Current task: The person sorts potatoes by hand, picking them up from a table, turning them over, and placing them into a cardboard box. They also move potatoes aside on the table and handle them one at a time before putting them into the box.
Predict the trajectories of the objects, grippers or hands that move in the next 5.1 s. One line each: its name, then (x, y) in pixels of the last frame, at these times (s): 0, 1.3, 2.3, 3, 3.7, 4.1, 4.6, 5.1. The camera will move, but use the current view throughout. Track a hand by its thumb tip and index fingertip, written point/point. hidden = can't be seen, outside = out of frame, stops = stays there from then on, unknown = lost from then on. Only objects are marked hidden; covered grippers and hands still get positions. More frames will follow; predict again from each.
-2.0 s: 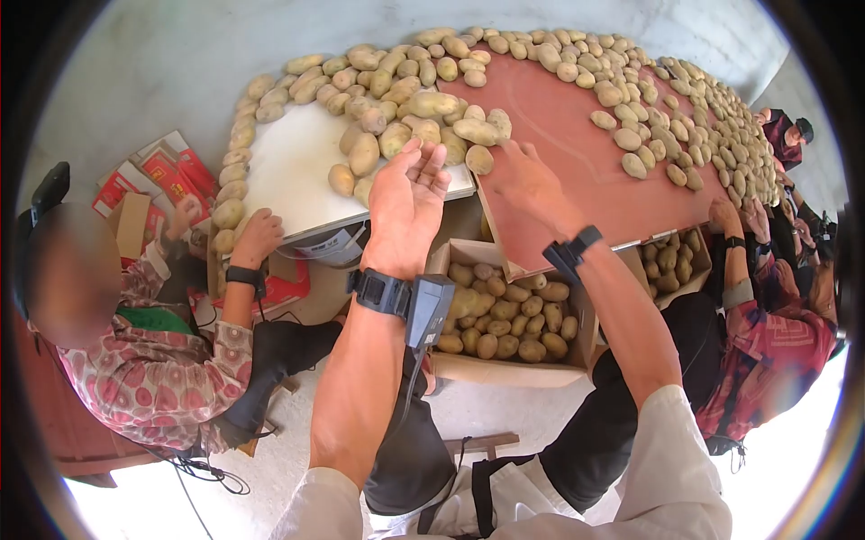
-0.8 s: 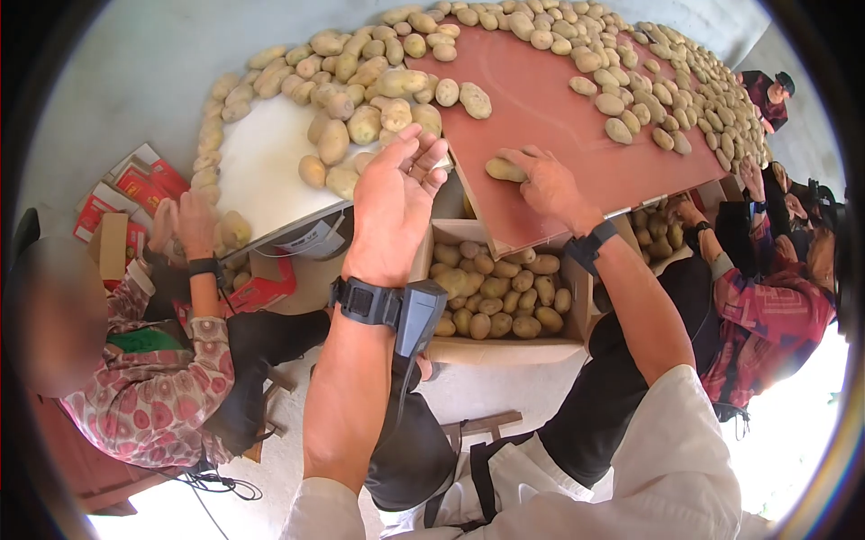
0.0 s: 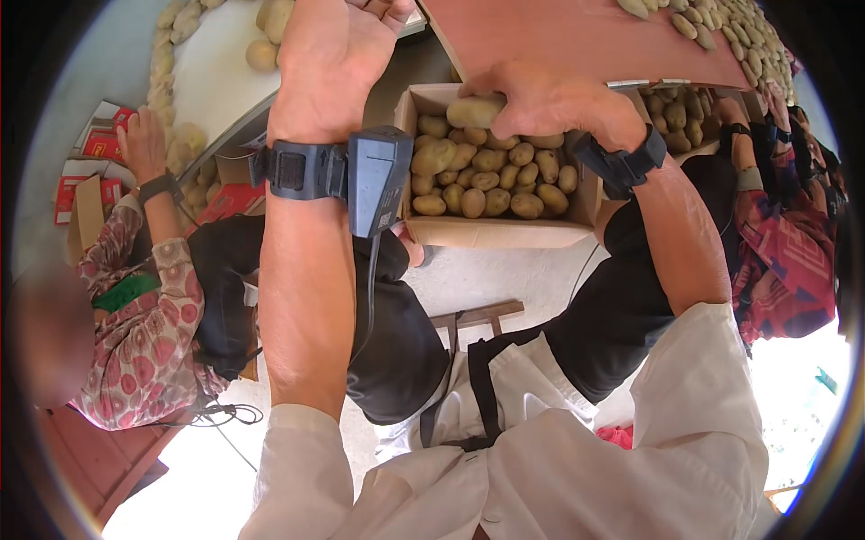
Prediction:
small oval potato: hidden hidden outside outside (566, 22) (593, 39) (593, 68) (599, 138)
large pear-shaped yellow potato: outside outside outside (366, 13) (536, 45) (553, 46) stops
left hand: outside outside (474, 17)/(492, 5) (467, 16)/(486, 7) (430, 11)/outside outside outside outside
right hand: (504, 127)/(472, 95) (489, 29)/(480, 12) (367, 3)/outside (401, 7)/outside (544, 48)/(552, 0) (584, 51)/(586, 25) (597, 84)/(591, 52) (614, 157)/(598, 132)

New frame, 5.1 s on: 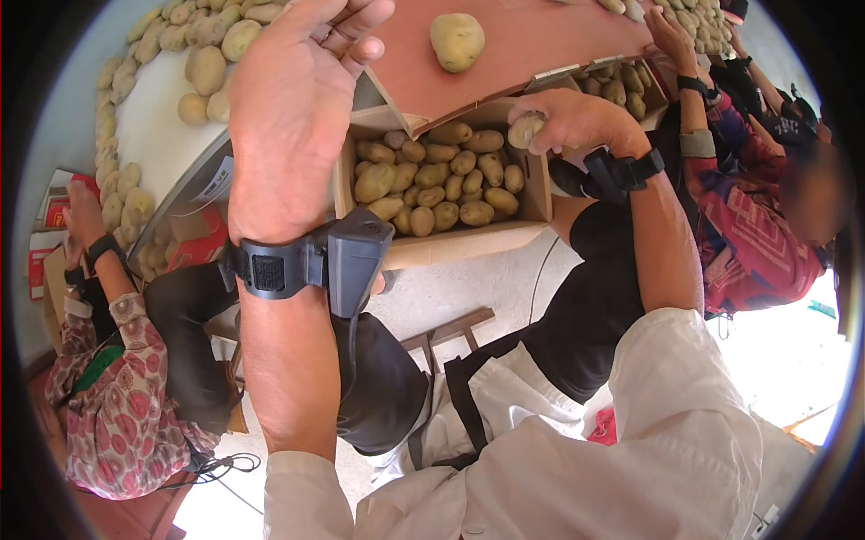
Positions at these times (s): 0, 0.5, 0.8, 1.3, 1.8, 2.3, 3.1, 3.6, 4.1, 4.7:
small oval potato: (526, 130) (502, 131) stops
large pear-shaped yellow potato: (457, 42) (457, 42) (457, 42) (422, 48) (443, 156) (501, 199) (493, 215) (476, 212) (490, 214) (490, 214)
left hand: outside outside (326, 5)/outside (270, 10)/outside (270, 3)/outside outside outside outside outside outside
right hand: (542, 147)/(522, 124) (548, 110)/(536, 101) (530, 67)/(528, 60) (426, 71)/(419, 25) (471, 169)/(427, 144) (511, 204)/(497, 186) (499, 213)/(498, 206) (476, 212)/(481, 208) (418, 46)/(421, 47) outside

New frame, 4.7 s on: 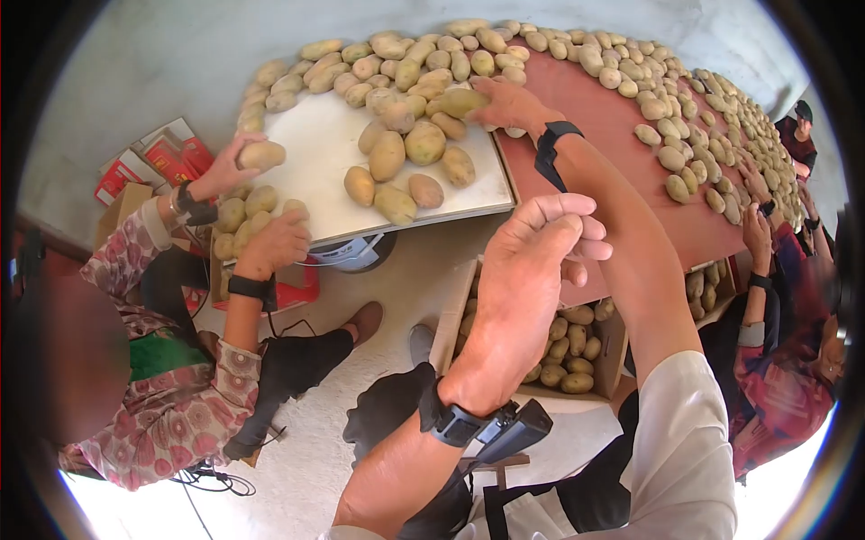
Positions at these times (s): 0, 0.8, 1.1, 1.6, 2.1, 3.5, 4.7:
large knobby potato: (462, 101) (517, 121) (512, 125) (501, 127) (511, 142) hidden hidden
pale oval potato: (515, 130) (515, 130) (515, 130) (515, 130) (515, 130) (590, 252) (606, 316)
left hand: (574, 221)/(587, 208) (587, 231)/(601, 218) (604, 238)/(615, 226) (605, 237)/(613, 225) (609, 249)/(618, 237) (563, 233)/(566, 215) (626, 275)/(630, 262)
right hand: (471, 116)/(474, 80) (527, 142)/(525, 113) (519, 148)/(518, 118) (510, 147)/(509, 115) (523, 159)/(523, 122) (597, 275)/(594, 237) (615, 328)/(612, 297)

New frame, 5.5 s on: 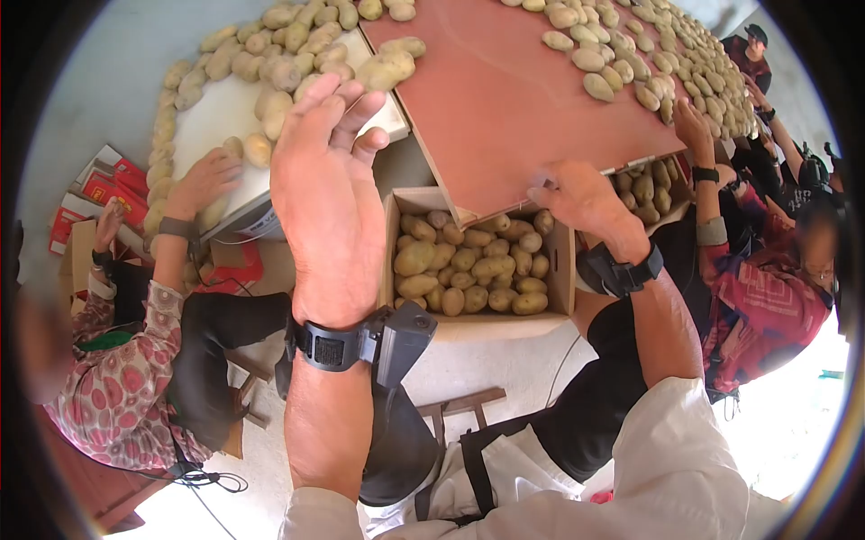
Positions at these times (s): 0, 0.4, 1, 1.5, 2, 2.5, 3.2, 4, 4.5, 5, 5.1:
large knobby potato: (385, 70) (385, 70) (368, 71) (427, 88) (443, 107) (465, 99) stops
pale blemished potato: (403, 49) (403, 49) (395, 68) (433, 85) (475, 107) (519, 134) (508, 110) (484, 82) (478, 83) (490, 85) (492, 87)
left hand: (327, 100)/(336, 79) (275, 105)/(280, 89) (275, 86)/(288, 70) (257, 78)/(272, 66) (355, 88)/(366, 84) (439, 102)/(440, 104) (486, 81)/(494, 94) (462, 60)/(480, 80) (453, 67)/(476, 84) (478, 86)/(481, 85) (479, 85)/(484, 88)
right hand: (536, 194)/(541, 187) (453, 120)/(444, 91) (378, 91)/(366, 61) (441, 112)/(440, 76) (447, 137)/(472, 101) (525, 145)/(511, 125) (506, 100)/(504, 85) (496, 81)/(485, 77) (501, 84)/(484, 72) (514, 70)/(496, 85) (516, 70)/(501, 93)

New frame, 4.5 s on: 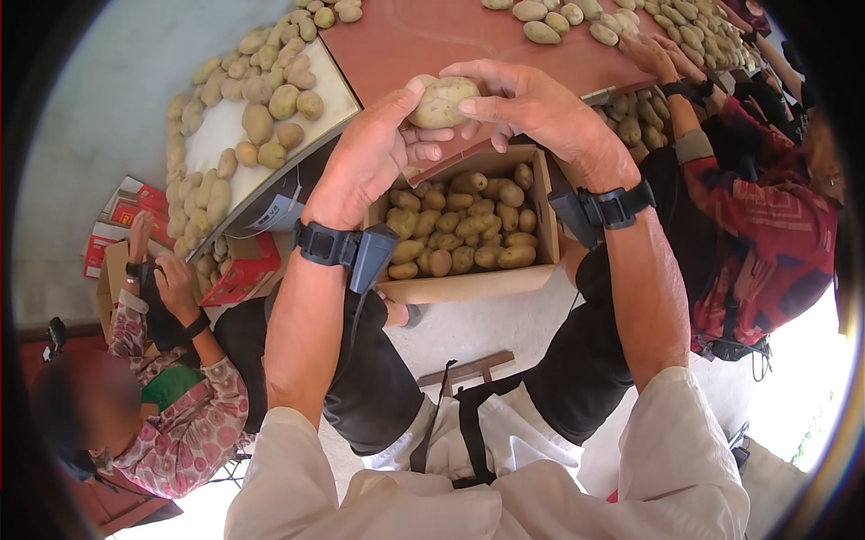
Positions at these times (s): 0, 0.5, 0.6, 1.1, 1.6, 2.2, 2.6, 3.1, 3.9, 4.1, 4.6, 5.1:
pale blemished potato: (443, 101) (455, 105) (458, 110) (454, 114) (449, 111) (452, 121) (456, 121) (465, 129) (521, 191) stops
left hand: (414, 87)/(441, 93) (444, 110)/(446, 95) (445, 113)/(449, 100) (425, 105)/(455, 116) (407, 94)/(454, 124) (421, 104)/(454, 126) (439, 116)/(454, 133) (445, 124)/(461, 138) (456, 158)/(453, 161) (451, 156)/(449, 162) (425, 136)/(429, 137) (336, 121)/(346, 103)
right hand: (466, 108)/(447, 85) (477, 93)/(461, 100) (479, 96)/(468, 110) (479, 124)/(470, 117) (476, 123)/(476, 116) (468, 114)/(473, 124) (471, 110)/(465, 110) (471, 123)/(468, 120) (526, 193)/(524, 169) (531, 192)/(533, 178) (520, 152)/(529, 154) (490, 140)/(490, 132)

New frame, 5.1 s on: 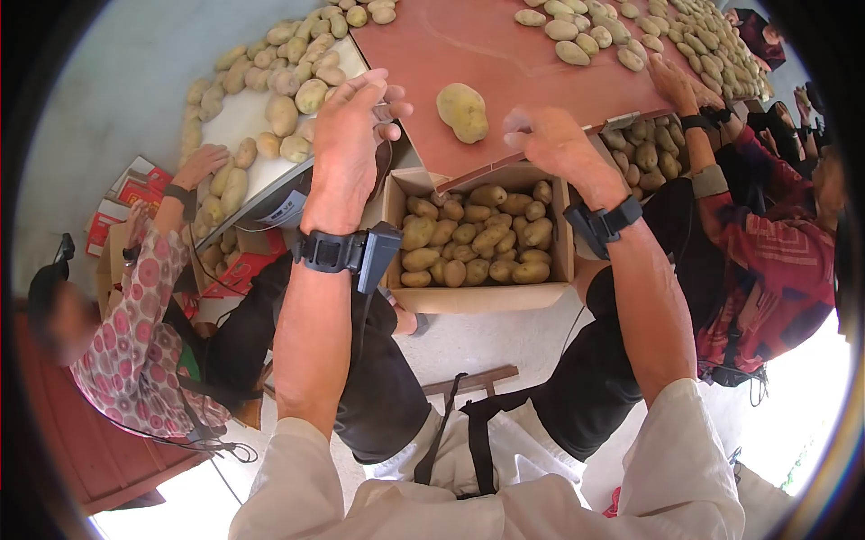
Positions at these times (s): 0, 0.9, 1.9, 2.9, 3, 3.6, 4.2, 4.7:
large knobby potato: (462, 112) (462, 112) (462, 112) (462, 112) (462, 112) (461, 113) (468, 166) (470, 241)
left hand: (372, 90)/(382, 81) (385, 87)/(398, 82) (362, 79)/(380, 76) (339, 81)/(356, 77) (340, 79)/(356, 76) (349, 82)/(366, 78) (349, 80)/(364, 76) (356, 80)/(371, 77)
right hand: (516, 138)/(515, 133) (508, 213)/(518, 212) (503, 210)/(509, 199) (518, 193)/(530, 207) (528, 185)/(536, 199) (470, 115)/(484, 87) (467, 180)/(469, 134) (482, 263)/(473, 223)

